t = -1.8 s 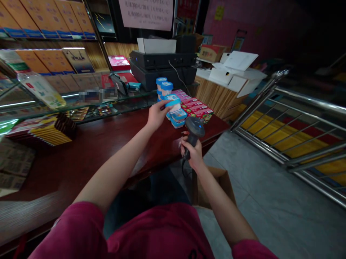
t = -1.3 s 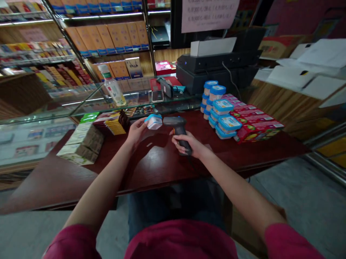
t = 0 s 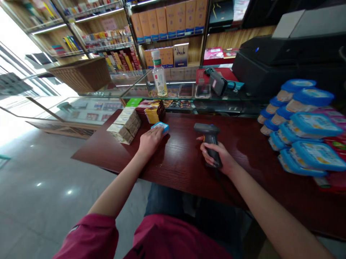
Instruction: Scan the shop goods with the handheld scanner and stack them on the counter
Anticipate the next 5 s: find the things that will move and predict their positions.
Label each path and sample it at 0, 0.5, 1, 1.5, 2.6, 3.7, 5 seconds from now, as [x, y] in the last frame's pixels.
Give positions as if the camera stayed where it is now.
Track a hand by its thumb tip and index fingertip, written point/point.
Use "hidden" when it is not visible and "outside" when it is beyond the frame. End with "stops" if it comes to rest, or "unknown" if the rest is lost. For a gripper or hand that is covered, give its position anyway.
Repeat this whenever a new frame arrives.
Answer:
black handheld barcode scanner: [210, 140] [210, 141] [218, 141] outside [210, 133] [212, 134] [334, 173]
rectangular blue-lidded tub: [161, 129] [142, 125] stops
rectangular blue-lidded tub: [317, 157] [317, 157] [317, 157] [317, 157] [183, 121] [159, 126] [153, 125]
left hand: [165, 134]/[165, 129] [146, 131]/[148, 123] [153, 131]/[151, 118] [286, 153]/[310, 139] [178, 122]/[178, 118] [163, 131]/[162, 126] [213, 139]/[218, 129]
right hand: [204, 144]/[199, 140] [203, 145]/[199, 140] [209, 144]/[206, 137] [314, 181]/[318, 180] [206, 136]/[200, 133] [206, 137]/[201, 135] [308, 175]/[307, 170]

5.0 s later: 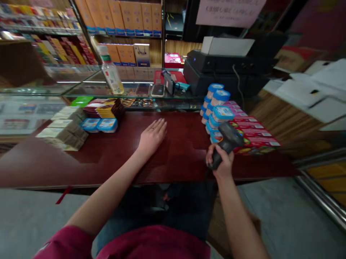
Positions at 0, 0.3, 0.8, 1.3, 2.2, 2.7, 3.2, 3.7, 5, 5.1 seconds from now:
black handheld barcode scanner: [227, 142] [242, 147] [205, 141] [162, 124] [162, 128] [160, 129] [161, 128] [224, 140] [164, 127] [163, 128]
rectangular blue-lidded tub: [216, 138] [197, 133] [171, 126] [139, 119] [104, 116] [86, 119] stops
rectangular blue-lidded tub: [223, 114] [223, 114] [223, 114] [223, 114] [223, 114] [223, 114] [223, 114] [223, 114] [140, 119] [142, 120]
left hand: [165, 132]/[169, 123] [221, 143]/[228, 138] [171, 129]/[170, 125] [134, 119]/[137, 117] [110, 121]/[107, 111] [95, 122]/[96, 115] [99, 122]/[93, 112] [203, 128]/[213, 116] [135, 118]/[136, 117] [136, 119]/[137, 118]
right hand: [216, 146]/[218, 143] [230, 147]/[229, 145] [199, 146]/[196, 140] [158, 126]/[155, 127] [157, 130]/[154, 130] [156, 131]/[153, 131] [156, 130]/[154, 129] [208, 142]/[214, 139] [160, 131]/[158, 130] [158, 131]/[157, 131]

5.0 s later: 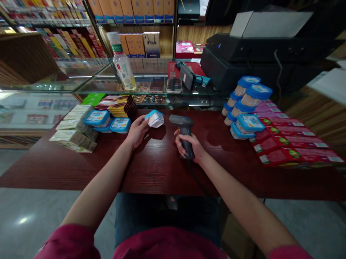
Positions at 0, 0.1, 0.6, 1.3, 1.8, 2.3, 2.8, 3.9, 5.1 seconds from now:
black handheld barcode scanner: [184, 131] [184, 131] [183, 132] [183, 134] [222, 129] [271, 154] [218, 133] [188, 130] [186, 130]
rectangular blue-lidded tub: [155, 119] [157, 120] [148, 118] [116, 120] stops
rectangular blue-lidded tub: [250, 124] [250, 124] [250, 124] [250, 124] [250, 124] [255, 122] [189, 114] [159, 119] [92, 111]
left hand: [150, 119]/[151, 116] [151, 120]/[152, 117] [149, 122]/[149, 114] [125, 123]/[125, 116] [166, 128]/[169, 113] [247, 132]/[259, 122] [189, 117]/[186, 112] [156, 123]/[157, 114] [99, 116]/[97, 103]
right hand: [180, 135]/[177, 134] [178, 136]/[175, 134] [178, 137]/[174, 134] [178, 138]/[174, 135] [210, 133]/[213, 127] [254, 149]/[257, 149] [208, 138]/[207, 133] [182, 133]/[178, 131] [179, 134]/[176, 130]

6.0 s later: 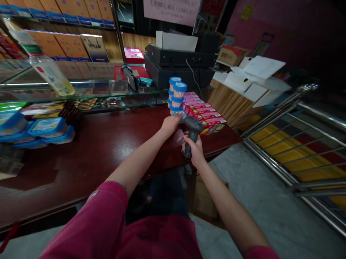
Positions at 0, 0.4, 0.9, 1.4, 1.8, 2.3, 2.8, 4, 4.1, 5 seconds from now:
black handheld barcode scanner: [192, 132] [162, 124] [132, 124] [130, 124] [130, 124] [130, 124] [134, 120] [188, 111] [184, 111] [123, 125]
rectangular blue-lidded tub: [180, 115] [132, 115] [110, 122] [111, 124] [55, 112] [41, 119] [36, 117] stops
round blue-lidded cup: [180, 90] [180, 90] [180, 90] [180, 90] [180, 90] [180, 90] [180, 90] [176, 88] [168, 87] [95, 119]
left hand: [180, 123]/[185, 117] [130, 119]/[131, 115] [106, 129]/[106, 124] [106, 128]/[106, 122] [52, 122]/[53, 112] [49, 122]/[51, 116] [43, 121]/[51, 120] [180, 92]/[174, 82] [173, 88]/[168, 84] [95, 118]/[96, 118]
right hand: [183, 136]/[188, 134] [156, 127]/[158, 127] [127, 125]/[127, 127] [124, 126]/[127, 128] [124, 127]/[125, 128] [124, 126]/[125, 128] [130, 122]/[129, 124] [176, 116]/[185, 114] [172, 116]/[180, 114] [116, 134]/[119, 128]

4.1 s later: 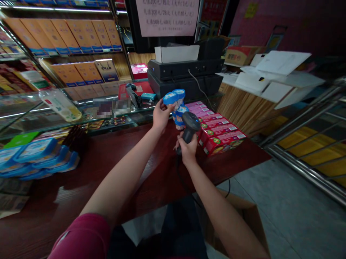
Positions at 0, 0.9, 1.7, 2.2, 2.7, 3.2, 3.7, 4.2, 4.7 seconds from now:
black handheld barcode scanner: [190, 127] [122, 150] [118, 154] [93, 172] [99, 170] [121, 160] [190, 132] [193, 129] [144, 144]
round blue-lidded cup: [171, 101] [99, 143] [82, 168] [37, 194] [33, 189] stops
round blue-lidded cup: [182, 114] [182, 114] [182, 114] [182, 114] [182, 114] [182, 114] [182, 114] [182, 113] [113, 137]
left hand: [176, 103]/[170, 99] [96, 142]/[99, 141] [79, 178]/[66, 163] [35, 207]/[35, 189] [22, 204]/[37, 184] [18, 205]/[27, 186] [157, 142]/[158, 129] [186, 117]/[177, 107] [108, 135]/[113, 137]
right hand: [177, 135]/[186, 131] [114, 162]/[120, 153] [110, 167]/[117, 155] [82, 189]/[93, 173] [92, 184]/[97, 172] [114, 174]/[119, 162] [179, 137]/[189, 135] [181, 135]/[189, 133] [138, 153]/[140, 145]

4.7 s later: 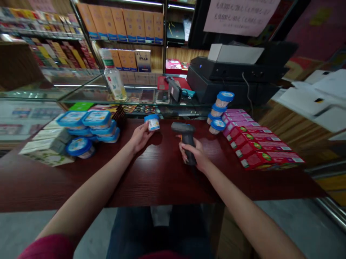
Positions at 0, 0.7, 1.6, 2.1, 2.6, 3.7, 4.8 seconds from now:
black handheld barcode scanner: [187, 137] [164, 136] [171, 136] [168, 139] [167, 139] [236, 135] [198, 141]
round blue-lidded cup: [152, 123] [145, 123] [140, 133] [130, 141] [99, 150] [98, 147] [98, 147]
round blue-lidded cup: [217, 127] [217, 127] [217, 127] [217, 127] [217, 127] [219, 125] [174, 127]
left hand: [149, 120]/[151, 123] [144, 122]/[140, 120] [137, 140]/[136, 130] [131, 148]/[136, 139] [97, 161]/[105, 147] [216, 130]/[222, 123] [170, 131]/[172, 123]
right hand: [181, 144]/[180, 138] [156, 145]/[159, 140] [162, 143]/[166, 137] [160, 147]/[164, 140] [160, 148]/[163, 140] [222, 136]/[226, 135] [192, 149]/[193, 145]

